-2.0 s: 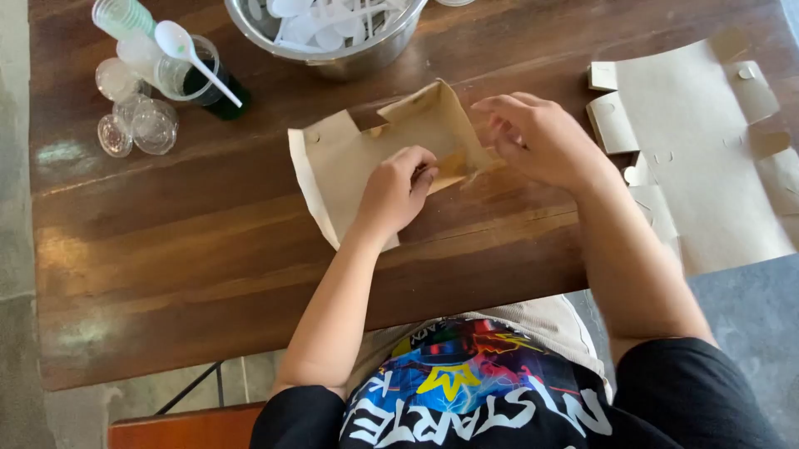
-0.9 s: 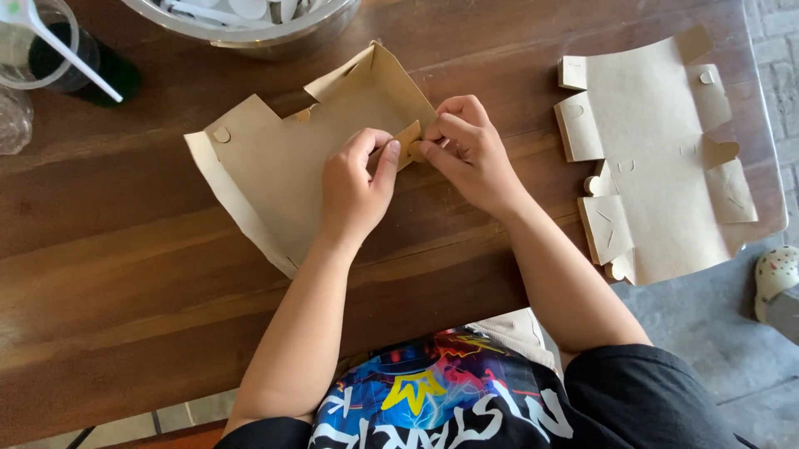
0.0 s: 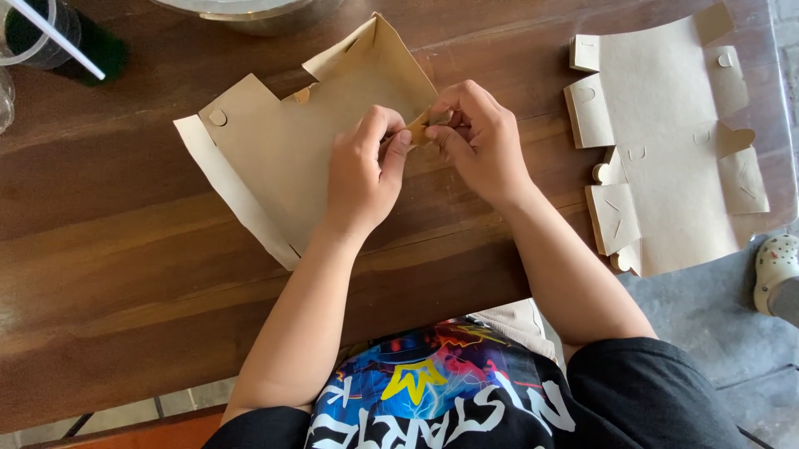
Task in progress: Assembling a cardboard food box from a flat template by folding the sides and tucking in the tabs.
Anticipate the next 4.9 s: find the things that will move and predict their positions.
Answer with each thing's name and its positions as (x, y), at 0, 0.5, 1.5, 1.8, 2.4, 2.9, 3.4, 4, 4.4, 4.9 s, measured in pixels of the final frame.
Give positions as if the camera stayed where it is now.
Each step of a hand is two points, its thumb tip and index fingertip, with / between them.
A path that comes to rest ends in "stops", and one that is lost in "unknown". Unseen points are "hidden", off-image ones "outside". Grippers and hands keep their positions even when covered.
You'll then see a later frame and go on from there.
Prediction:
partly folded brown cardboard food box: (307, 140) (307, 140) (308, 141) (312, 151) (390, 171) (380, 184) (413, 139) (441, 89) (470, 87) (477, 91)
left hand: (404, 131)/(403, 136) (399, 133)/(399, 137) (414, 140)/(408, 146) (421, 178)/(424, 150) (389, 262)/(403, 273) (325, 236)/(333, 250) (321, 140)/(335, 147) (385, 163)/(379, 159) (410, 142)/(405, 153) (417, 132)/(408, 148)
right hand: (429, 122)/(437, 111) (431, 134)/(440, 121) (434, 126)/(428, 130) (441, 149)/(454, 156) (485, 137)/(458, 122) (463, 176)/(454, 172) (469, 179)/(482, 174) (450, 153)/(451, 127) (470, 123)/(459, 137) (471, 124)/(456, 140)

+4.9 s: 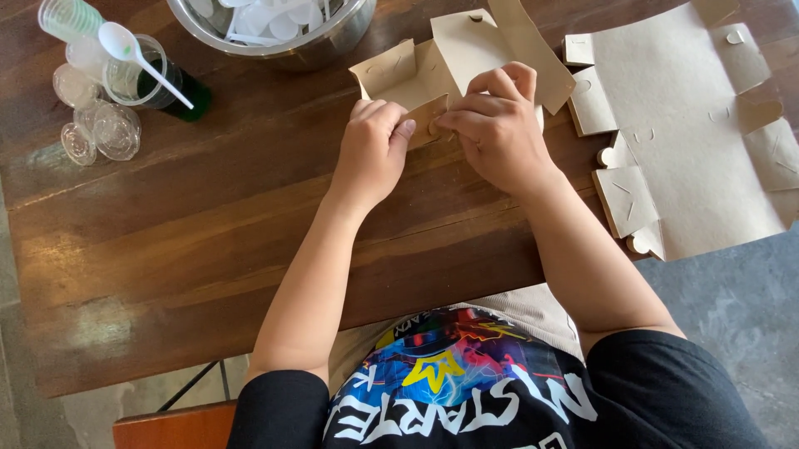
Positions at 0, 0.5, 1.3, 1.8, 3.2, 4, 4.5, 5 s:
partly folded brown cardboard food box: (452, 80) (450, 79) (466, 55) (462, 53) (459, 57) (449, 67) (441, 61) (452, 86)
left hand: (409, 122)/(405, 136) (416, 125)/(411, 138) (440, 109)/(441, 120) (443, 108)/(443, 120) (435, 98)/(437, 112) (440, 103)/(456, 89) (434, 94)/(459, 73) (345, 133)/(371, 99)
right hand: (447, 106)/(436, 121) (459, 107)/(445, 122) (488, 82)/(465, 87) (478, 87)/(472, 68) (460, 101)/(467, 64) (458, 102)/(461, 60) (470, 93)/(456, 65) (496, 93)/(508, 107)

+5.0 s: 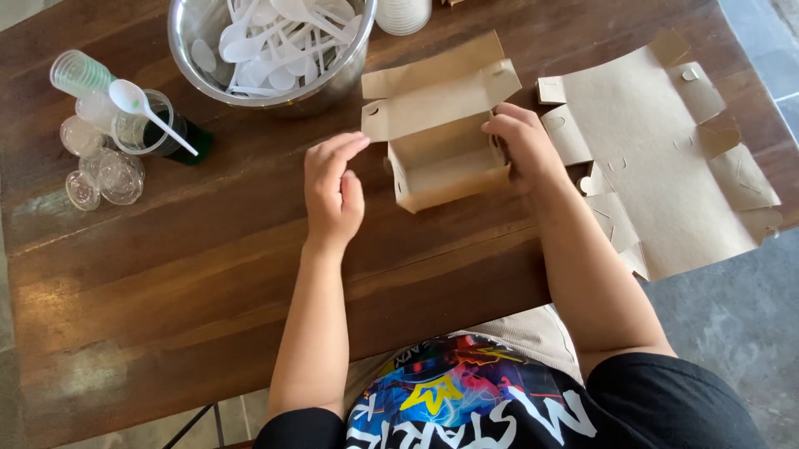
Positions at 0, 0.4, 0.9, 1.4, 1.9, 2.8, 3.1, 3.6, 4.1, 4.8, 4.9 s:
partly folded brown cardboard food box: (442, 125) (422, 145) (372, 167) (353, 159) (352, 152) (356, 156) (363, 155) (367, 155) (374, 149) (409, 148) (407, 150)
left hand: (344, 170)/(368, 139) (389, 190)/(387, 164) (341, 192)/(369, 158) (356, 196)/(369, 176) (362, 191)/(366, 168) (340, 205)/(361, 195) (349, 200)/(364, 189) (357, 184)/(348, 173) (372, 188)/(358, 163) (376, 174)/(354, 158) (376, 178)/(354, 156)
right hand: (482, 130)/(494, 142) (491, 125)/(477, 122) (462, 107)/(451, 98) (393, 188)/(386, 184) (391, 180)/(384, 167) (386, 184)/(376, 173) (385, 180)/(377, 170) (386, 170)/(384, 167) (393, 168)/(393, 168) (369, 220)/(383, 213) (376, 205)/(378, 207)

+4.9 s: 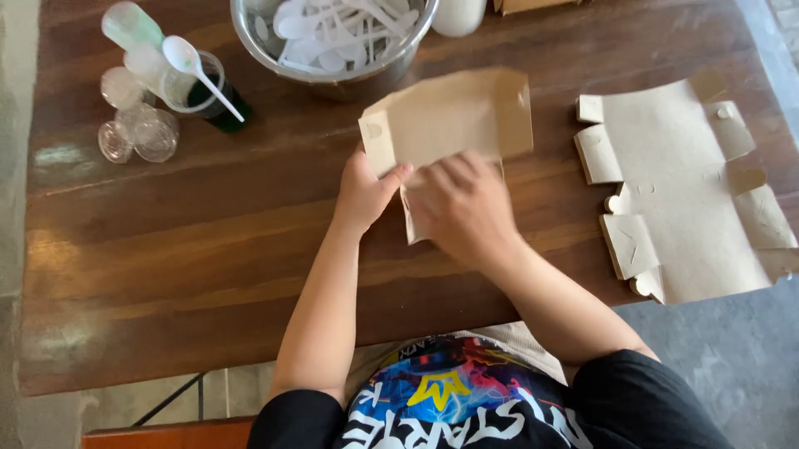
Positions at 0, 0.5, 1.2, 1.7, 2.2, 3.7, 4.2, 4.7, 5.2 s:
partly folded brown cardboard food box: (447, 145) (400, 216) (446, 213) (428, 208) (417, 192) stops
left hand: (414, 167)/(393, 144) (392, 185)/(400, 159) (515, 169)/(511, 166) (428, 283)/(431, 250) (470, 262)/(454, 209) (458, 253)/(457, 199) stops
right hand: (416, 191)/(418, 193) (459, 191)/(461, 169) (499, 244)/(511, 217) (492, 247)/(481, 216) (451, 264)/(453, 221) (483, 270)/(478, 253) (466, 255)/(470, 233) (474, 228)/(473, 212) (473, 207)/(473, 202)

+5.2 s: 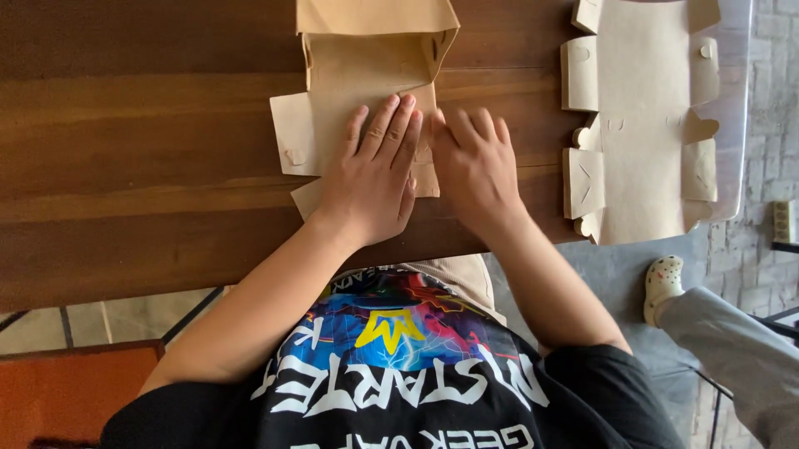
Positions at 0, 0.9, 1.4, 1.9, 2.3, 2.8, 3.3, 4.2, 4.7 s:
right hand: (439, 130)/(439, 123) (437, 102)/(439, 112) (441, 181)/(443, 186) (436, 134)/(442, 146) (435, 182)/(438, 178) (441, 126)/(440, 129) (438, 158)/(441, 163) (442, 148)/(443, 153) (442, 153)/(445, 165)

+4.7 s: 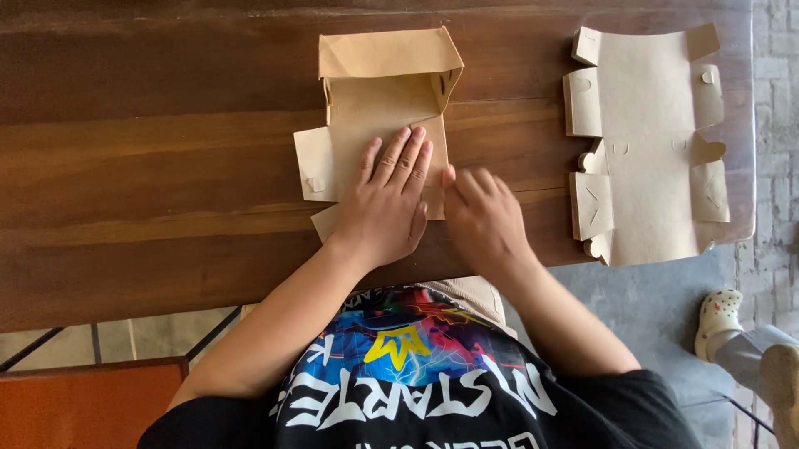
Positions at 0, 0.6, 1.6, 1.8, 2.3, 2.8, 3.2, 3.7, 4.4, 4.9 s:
right hand: (448, 178)/(453, 189) (443, 134)/(447, 141) (445, 131)/(449, 142) (448, 167)/(449, 172) (448, 169)/(452, 177) (445, 195)/(451, 201) (445, 158)/(449, 170) (449, 192)/(455, 203) (447, 142)/(450, 148) (450, 193)/(453, 202)

